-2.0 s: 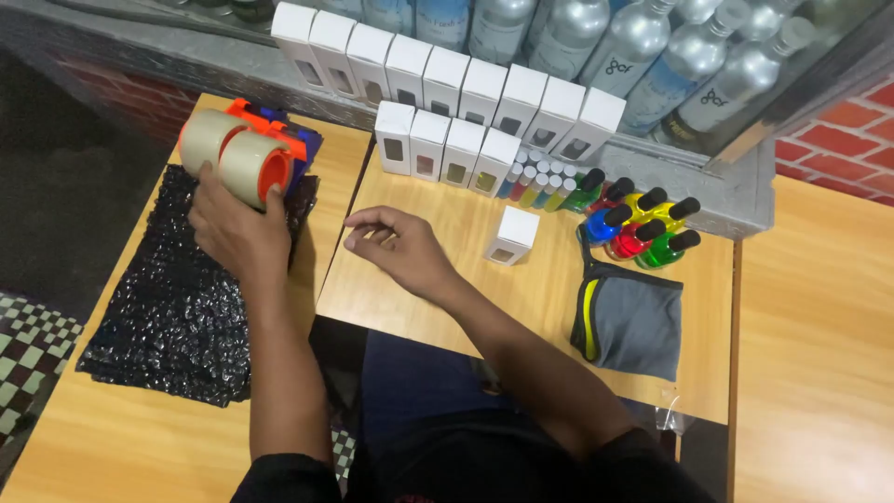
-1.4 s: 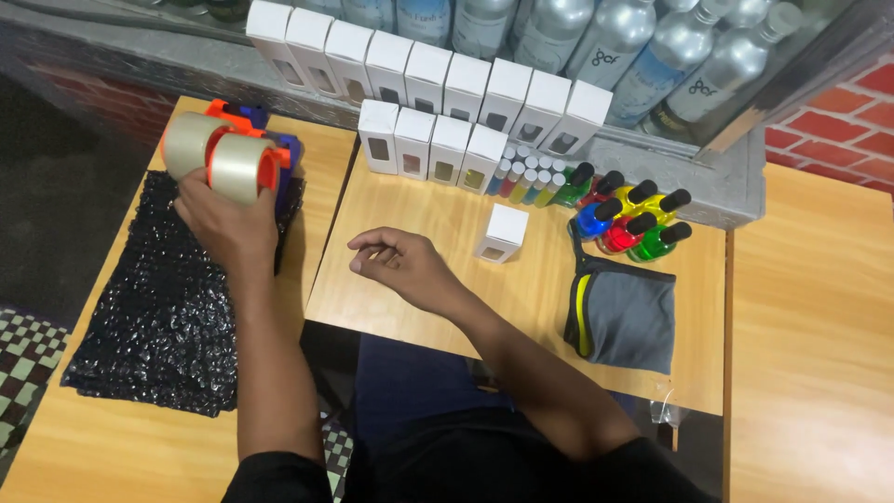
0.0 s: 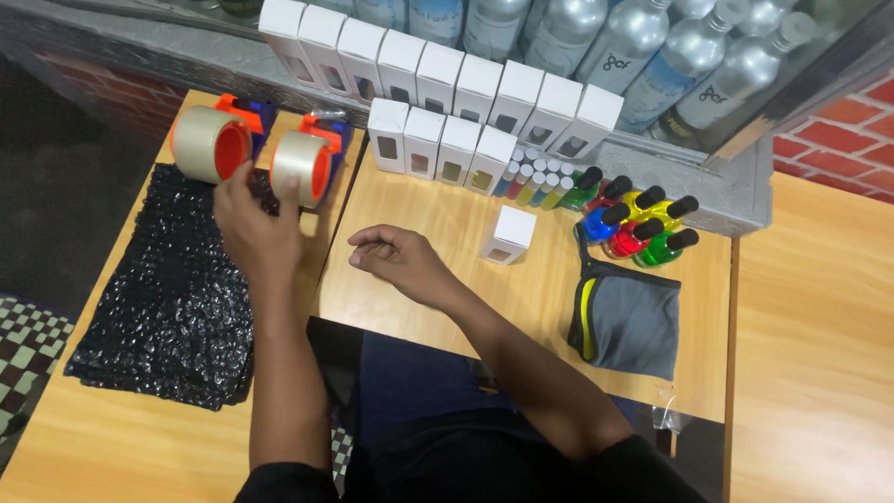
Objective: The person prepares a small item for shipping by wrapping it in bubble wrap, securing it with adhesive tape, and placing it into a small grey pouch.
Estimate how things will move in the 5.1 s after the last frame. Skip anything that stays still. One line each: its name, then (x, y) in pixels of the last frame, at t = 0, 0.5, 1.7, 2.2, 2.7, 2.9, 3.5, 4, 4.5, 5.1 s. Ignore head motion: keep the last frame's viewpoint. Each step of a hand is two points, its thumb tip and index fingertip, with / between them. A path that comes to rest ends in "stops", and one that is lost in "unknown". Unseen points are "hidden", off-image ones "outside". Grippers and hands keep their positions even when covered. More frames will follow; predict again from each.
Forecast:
single black bubble wrap sheet: (176, 291) (176, 291) (191, 297) (219, 288) (320, 265) (355, 247) (369, 248) (374, 256) (403, 269) (404, 264)
stack of black bubble wrap sheets: (176, 295) (176, 295) (167, 344) (169, 354) (162, 344) (162, 331) (161, 327) (163, 325) (171, 326) (172, 321)
left hand: (298, 180)/(251, 166) (280, 223)/(260, 214) (244, 215)/(238, 209) (257, 214)/(244, 204) (251, 260)/(240, 241) (270, 261)/(239, 240) (271, 245)/(230, 229) (256, 235)/(223, 222) (265, 232)/(205, 220) (219, 232)/(166, 215)
right hand: (354, 264)/(352, 244) (313, 236)/(324, 192) (302, 212)/(323, 186) (320, 192)/(308, 204) (368, 189)/(378, 202) (411, 211)/(415, 204) (427, 225)/(494, 179) (366, 292)/(363, 246) (353, 266)/(356, 226) (282, 205)/(291, 178)

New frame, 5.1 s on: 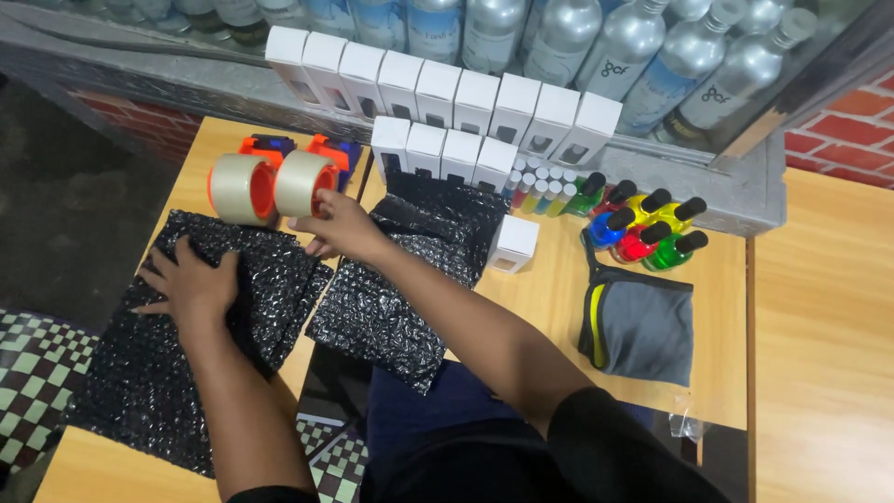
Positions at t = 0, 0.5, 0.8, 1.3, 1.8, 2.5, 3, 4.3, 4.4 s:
orange and blue tape dispenser: (247, 182) (247, 182) (242, 178) (241, 175) (210, 187) (220, 185) (223, 181) (233, 171) (233, 171)
stack of black bubble wrap sheets: (189, 340) (188, 334) (190, 334) (203, 328) (195, 326) (195, 318) (196, 311) (188, 315) (187, 314)
left hand: (231, 253)/(181, 238) (241, 226)/(181, 194) (279, 254)/(198, 231) (269, 266)/(198, 253) (266, 255)/(201, 247) (270, 254)/(199, 241) (286, 251)/(213, 231) (301, 244)/(224, 229) (304, 239)/(226, 227)
right hand: (288, 224)/(298, 198) (315, 208)/(322, 183) (262, 213)/(233, 163) (238, 230)/(203, 152) (214, 217)/(177, 146) (246, 230)/(188, 164) (253, 228)/(191, 160) (302, 226)/(282, 134) (310, 228)/(290, 143)

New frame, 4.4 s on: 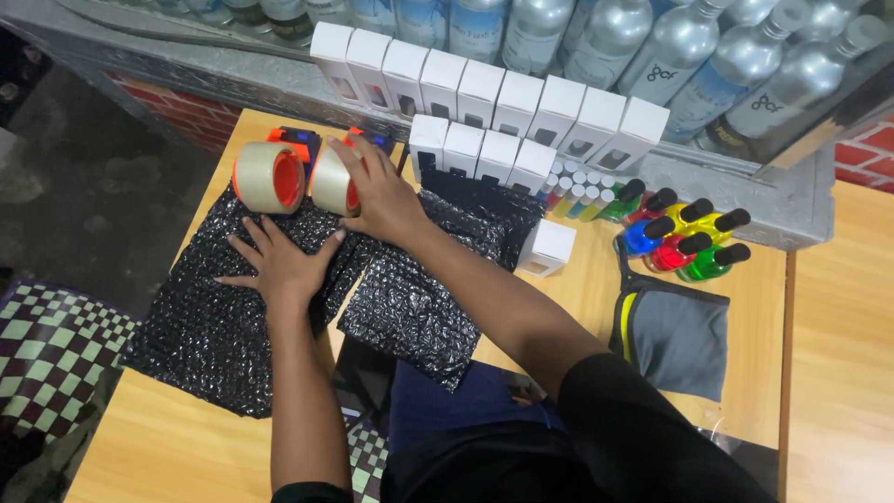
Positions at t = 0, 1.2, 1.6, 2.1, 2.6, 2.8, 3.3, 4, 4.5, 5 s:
orange and blue tape dispenser: (341, 170) (337, 175) (334, 175) (336, 173) (427, 201) (481, 226) (545, 266) (554, 273) (550, 278) (555, 286)
left hand: (340, 234)/(265, 220) (337, 239)/(257, 213) (305, 205)/(284, 185) (293, 202)/(301, 197) (359, 217)/(421, 231) (474, 248)/(488, 242) (543, 306)/(545, 286) (559, 313)/(547, 294) (558, 314)/(545, 298) (570, 323)/(543, 319)
right hand: (344, 223)/(331, 139) (324, 229)/(311, 154) (338, 173)/(344, 174) (320, 199)/(322, 192) (423, 295)/(433, 279) (468, 319)/(488, 303) (639, 236)/(643, 222) (573, 237)/(616, 226) (565, 268)/(579, 231) (580, 245)/(595, 240)

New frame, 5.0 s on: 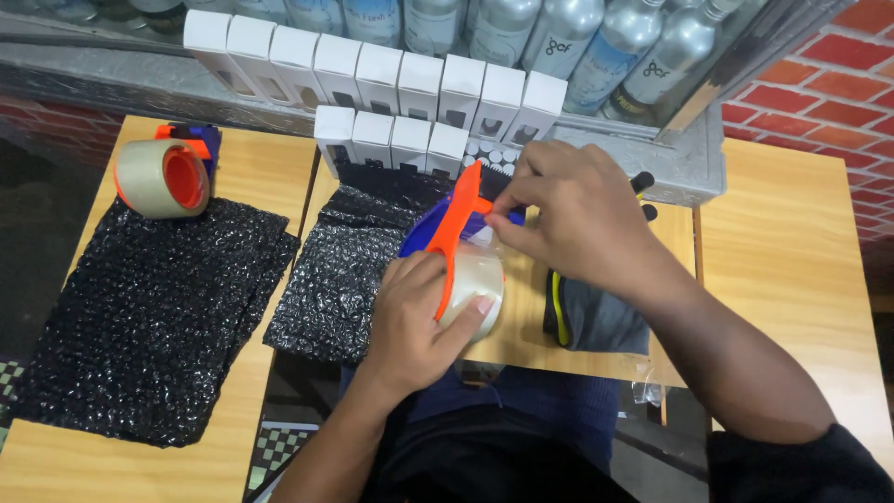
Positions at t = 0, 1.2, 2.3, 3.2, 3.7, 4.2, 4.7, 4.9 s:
left hand: (484, 298)/(461, 298) (467, 309)/(450, 322) (476, 302)/(441, 327) (470, 312)/(452, 332) (467, 303)/(452, 326) (489, 312)/(459, 322) (462, 328)/(443, 340) (460, 343)/(461, 332)
right hand: (490, 220)/(504, 213) (506, 177)/(513, 176) (494, 209)/(511, 186) (524, 202)/(542, 195) (520, 189)/(541, 184) (522, 176)/(539, 172) (525, 183)/(533, 181) (532, 192)/(480, 151)

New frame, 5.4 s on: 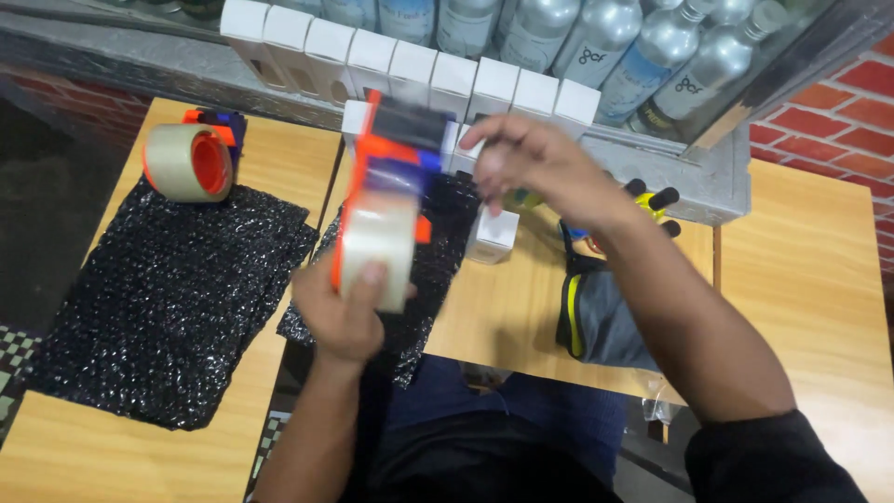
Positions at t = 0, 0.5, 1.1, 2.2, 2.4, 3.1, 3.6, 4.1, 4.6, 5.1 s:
orange and blue tape dispenser: (383, 217) (271, 163) (242, 167) (251, 164) (253, 161) (239, 149) (242, 178) (258, 175) (261, 174) (252, 173)
left hand: (377, 270)/(391, 285) (233, 182)/(273, 203) (194, 181)/(211, 191) (298, 258)/(268, 252) stops
right hand: (496, 164)/(465, 140) (286, 178)/(291, 198) (238, 183)/(247, 196) (238, 168)/(252, 183) (244, 177)/(253, 187) (251, 167)/(251, 180) (251, 190)/(251, 197) (259, 177)/(263, 185) (250, 184)/(261, 195) (251, 190)/(263, 202)

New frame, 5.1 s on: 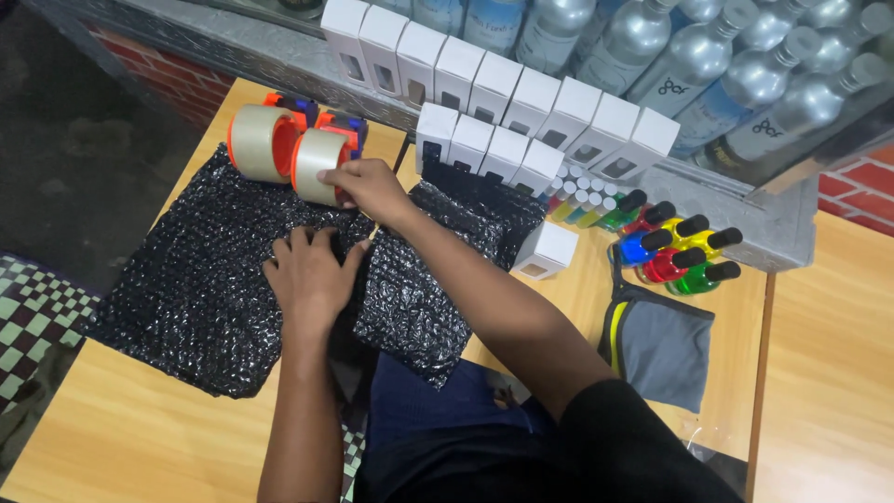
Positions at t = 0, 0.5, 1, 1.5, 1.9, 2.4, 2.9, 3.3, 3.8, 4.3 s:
single black bubble wrap sheet: (437, 274) (437, 274) (437, 274) (432, 271) (442, 265) (442, 265) (442, 265) (442, 265) (445, 264) (475, 273)
small white box with blue bottle: (548, 250) (548, 250) (548, 250) (548, 250) (548, 250) (548, 250) (548, 250) (548, 250) (552, 255) (616, 261)
left hand: (362, 242)/(331, 234) (362, 243)/(330, 233) (364, 238)/(340, 223) (507, 260)/(499, 226) (534, 276)/(534, 218) (540, 276)/(554, 213) (546, 275)/(556, 219) (541, 276)/(552, 214) (555, 281)/(556, 218) (545, 327)/(529, 288)
right hand: (323, 175)/(330, 188) (316, 191)/(337, 173) (337, 203)/(358, 169) (597, 256)/(613, 219) (566, 284)/(589, 220) (625, 288)/(634, 244) (602, 303)/(606, 271) (595, 303)/(600, 260) (563, 284)/(577, 240) (630, 282)/(644, 241)

